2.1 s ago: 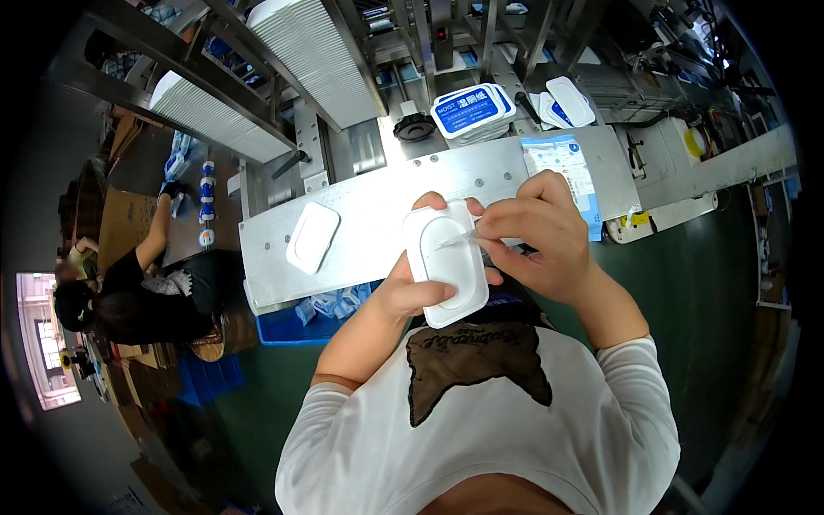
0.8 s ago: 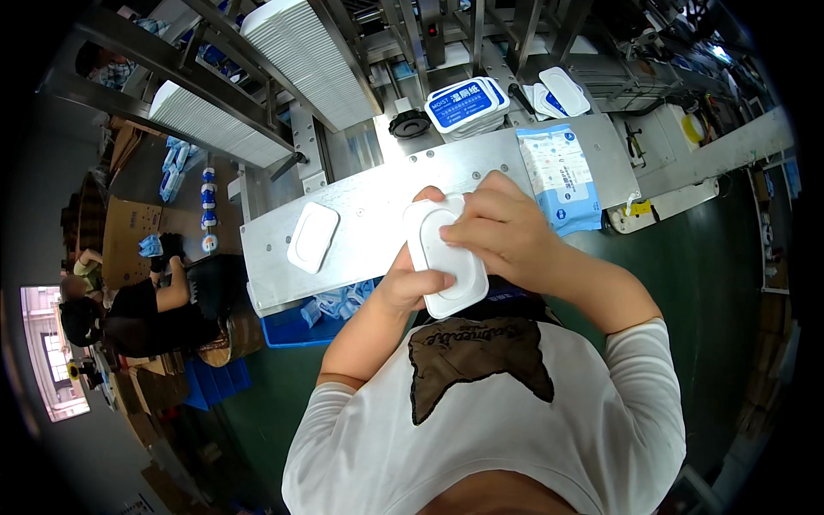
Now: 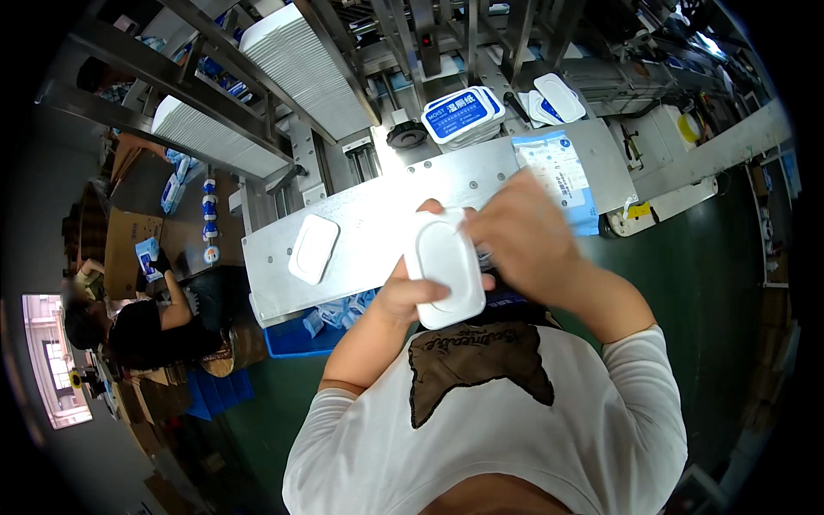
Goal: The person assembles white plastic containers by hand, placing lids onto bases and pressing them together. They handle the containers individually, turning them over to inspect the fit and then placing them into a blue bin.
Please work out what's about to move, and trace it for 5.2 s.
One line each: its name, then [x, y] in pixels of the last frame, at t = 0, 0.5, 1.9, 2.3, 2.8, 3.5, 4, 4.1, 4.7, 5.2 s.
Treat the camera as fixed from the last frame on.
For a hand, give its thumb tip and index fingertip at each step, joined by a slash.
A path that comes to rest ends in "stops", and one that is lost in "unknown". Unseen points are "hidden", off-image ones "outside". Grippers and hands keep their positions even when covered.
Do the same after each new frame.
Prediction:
white plastic lid with blue label: [444, 267] [439, 267] [401, 257] [416, 258] [410, 257] [416, 230] [374, 229] [374, 229] [376, 222] [342, 222]
left hand: [436, 295]/[444, 201] [429, 291]/[429, 197] [367, 197]/[421, 188] [383, 196]/[440, 193] [378, 202]/[420, 198] [383, 188]/[426, 179] [316, 205]/[355, 169] [315, 208]/[352, 170] [406, 247]/[331, 166] [361, 252]/[292, 172]
right hand: [477, 233]/[469, 227] [447, 265]/[437, 260] [461, 269]/[460, 261] [443, 262]/[417, 242] [458, 271]/[456, 261] [417, 290]/[407, 282] [420, 290]/[414, 280] [418, 294]/[412, 284] [433, 280]/[426, 275] [475, 246]/[471, 237]

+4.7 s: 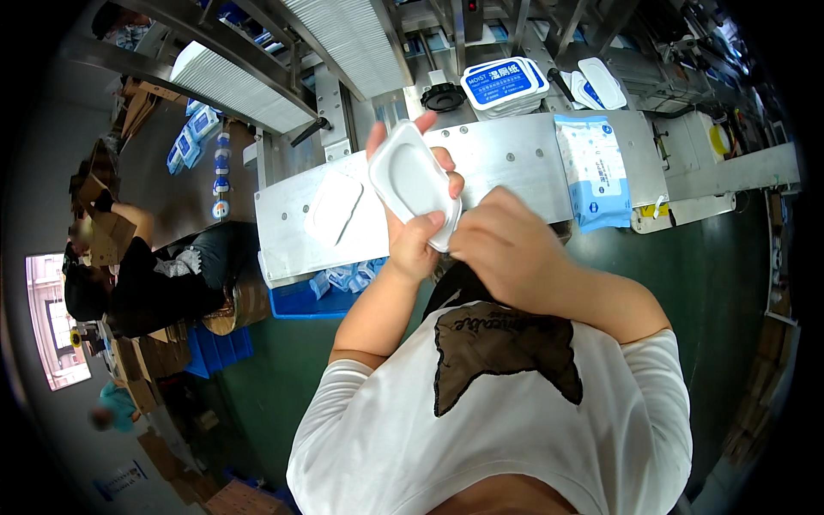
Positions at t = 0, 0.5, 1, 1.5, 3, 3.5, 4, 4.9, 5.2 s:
white plastic lid with blue label: [415, 183] [377, 179] [401, 181] [392, 185] [374, 188] [402, 194] [378, 188] [394, 193] [392, 194]
left hand: [446, 214]/[367, 118] [396, 215]/[322, 119] [430, 222]/[334, 123] [431, 226]/[328, 127] [372, 221]/[325, 124] [406, 235]/[352, 123] [374, 223]/[346, 123] [399, 233]/[355, 117] [398, 227]/[361, 121]
right hand: [468, 254]/[463, 247] [520, 222]/[520, 212] [468, 249]/[457, 244] [458, 261]/[448, 259] [510, 227]/[510, 218] [475, 210]/[473, 200] [509, 181]/[509, 175] [481, 229]/[471, 222] [506, 213]/[496, 205]

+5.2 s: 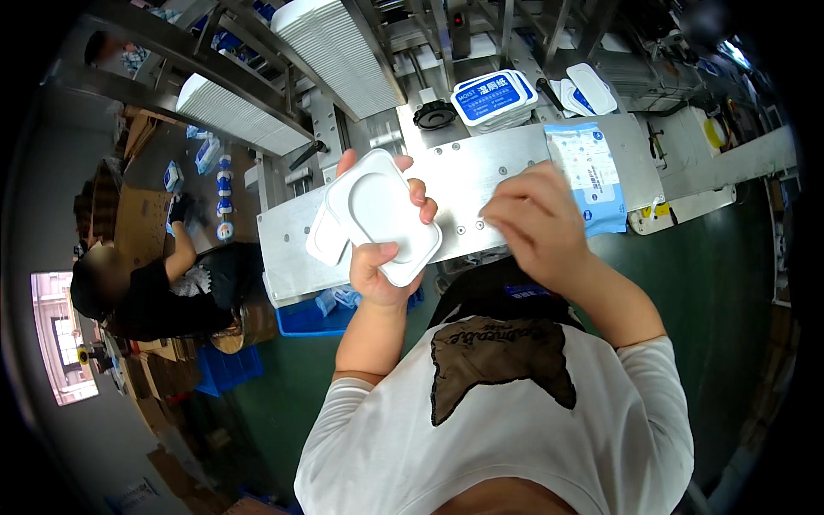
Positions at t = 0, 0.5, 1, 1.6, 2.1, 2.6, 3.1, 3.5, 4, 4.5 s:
white plastic lid with blue label: [384, 216] [396, 216] [398, 218] [384, 214] [409, 207] [409, 192] [406, 189] [397, 205] [426, 215] [385, 214]
left hand: [391, 248]/[352, 147] [397, 249]/[359, 145] [400, 252]/[369, 142] [372, 230]/[359, 151] [379, 191]/[401, 179] [351, 170]/[396, 161] [349, 167]/[393, 162] [367, 193]/[366, 177] [417, 226]/[393, 204] [360, 220]/[356, 206]
right hand: [496, 228]/[485, 222] [475, 246]/[467, 238] [474, 252]/[464, 245] [470, 244]/[470, 236] [449, 218]/[450, 207] [453, 199]/[455, 189] [466, 204]/[465, 195] [495, 189]/[489, 174] [496, 199]/[492, 190] [498, 203]/[494, 196]

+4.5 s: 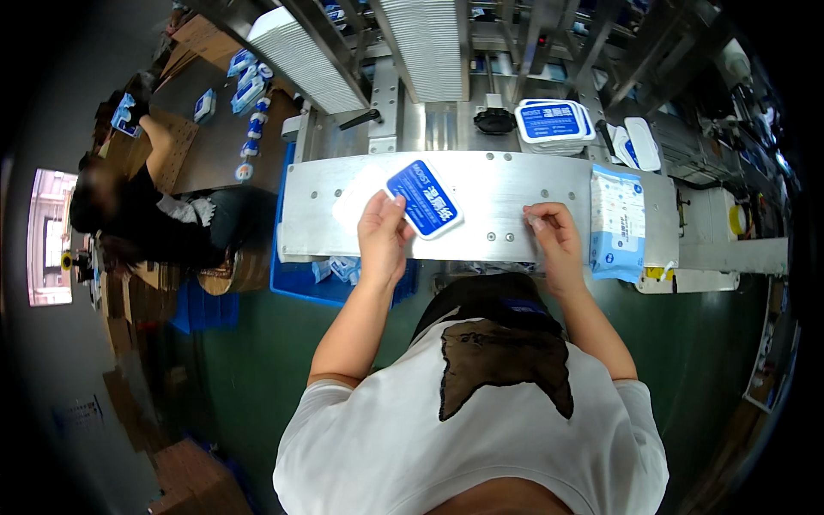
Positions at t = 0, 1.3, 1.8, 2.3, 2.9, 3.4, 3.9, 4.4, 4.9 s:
white plastic lid with blue label: [424, 200] [364, 198] stops
white plastic lid with blue label: [642, 143] [642, 143] [634, 151] [660, 145] [548, 243] [502, 254] [498, 246] [507, 244] [497, 243]
left hand: [397, 198]/[395, 184] [504, 188]/[502, 144] [614, 140]/[643, 143] [657, 178]/[649, 117] [520, 171]/[592, 215] [481, 185]/[553, 224] [474, 183]/[558, 217] [475, 185]/[550, 204] [454, 189]/[541, 193]
right hand: [534, 222]/[531, 214] [659, 305]/[640, 253] [679, 320]/[668, 285] [686, 260]/[706, 225] [565, 230]/[568, 135] [529, 212]/[522, 199] [563, 199]/[564, 189] [554, 218]/[552, 212] [559, 221]/[559, 212]

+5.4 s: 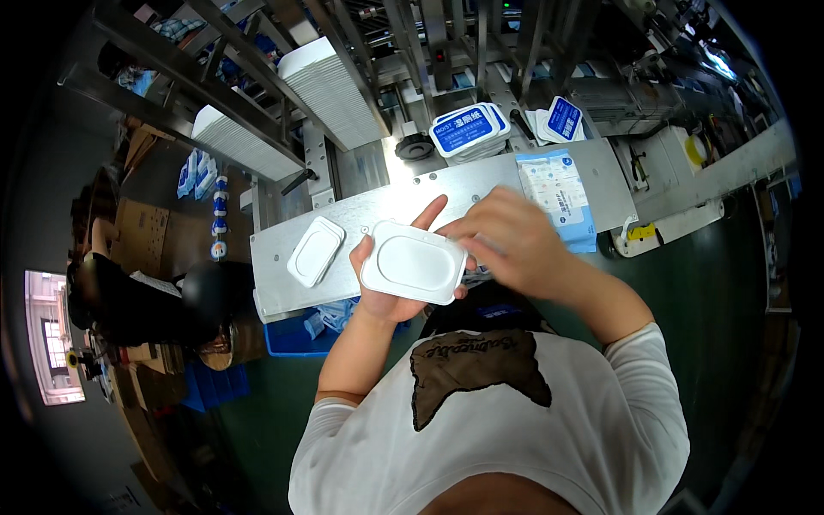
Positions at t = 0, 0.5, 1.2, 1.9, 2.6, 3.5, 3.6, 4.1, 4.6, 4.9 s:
white plastic lid with blue label: [415, 261] [415, 265] [374, 212] [312, 253] [411, 255] [312, 246] stops
white plastic lid with blue label: [564, 118] [564, 118] [564, 118] [564, 118] [564, 118] [564, 118] [564, 118] [556, 116] [515, 187] [500, 219]
white plastic lid: [545, 126] [545, 126] [545, 126] [545, 126] [545, 126] [545, 126] [545, 126] [542, 124] [486, 206] [440, 211]
left hand: [357, 232]/[442, 200] [359, 231]/[441, 202] [365, 222]/[371, 215] [300, 273]/[295, 271] [421, 266]/[404, 231] [333, 261]/[299, 232] [333, 260]/[295, 232] [381, 269]/[359, 243] [449, 184]/[510, 172] [403, 189]/[454, 170]
right hand: [473, 235]/[467, 228] [467, 244]/[463, 236] [521, 219]/[511, 203] [505, 222]/[498, 214] [444, 264]/[440, 254] [624, 132]/[598, 129] [612, 115]/[589, 112] [551, 131]/[557, 76] [529, 176]/[524, 104] [522, 211]/[531, 122]

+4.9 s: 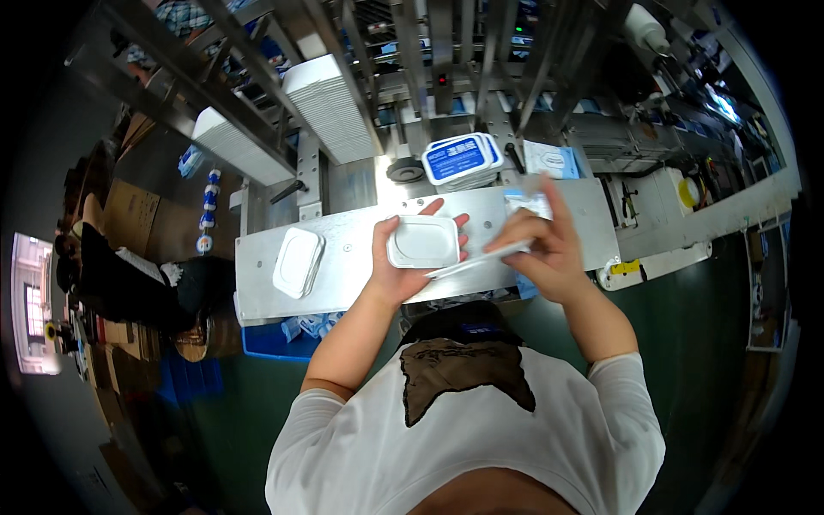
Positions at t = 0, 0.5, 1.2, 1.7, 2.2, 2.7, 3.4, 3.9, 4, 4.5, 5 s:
white plastic lid: [424, 241] [346, 259] [352, 269] [345, 276] [339, 279] [337, 285] [335, 287] [334, 290] [336, 289] [337, 297] [347, 299]
left hand: [391, 214]/[444, 199] [280, 243]/[373, 199] [307, 266]/[379, 200] [301, 278]/[370, 201] [296, 281]/[362, 205] [300, 291]/[363, 207] [299, 292]/[368, 210] [298, 289]/[366, 213] [298, 290]/[366, 213] [301, 295]/[371, 217] [321, 283]/[388, 221]
right hand: [504, 250]/[525, 164] [465, 268]/[452, 224] [425, 271]/[411, 260] [425, 276]/[408, 267] [417, 279]/[407, 272] [408, 291]/[394, 282] [399, 295]/[390, 288] [407, 281]/[401, 274] [407, 289]/[400, 281] [414, 286]/[410, 279] [381, 305]/[373, 300]

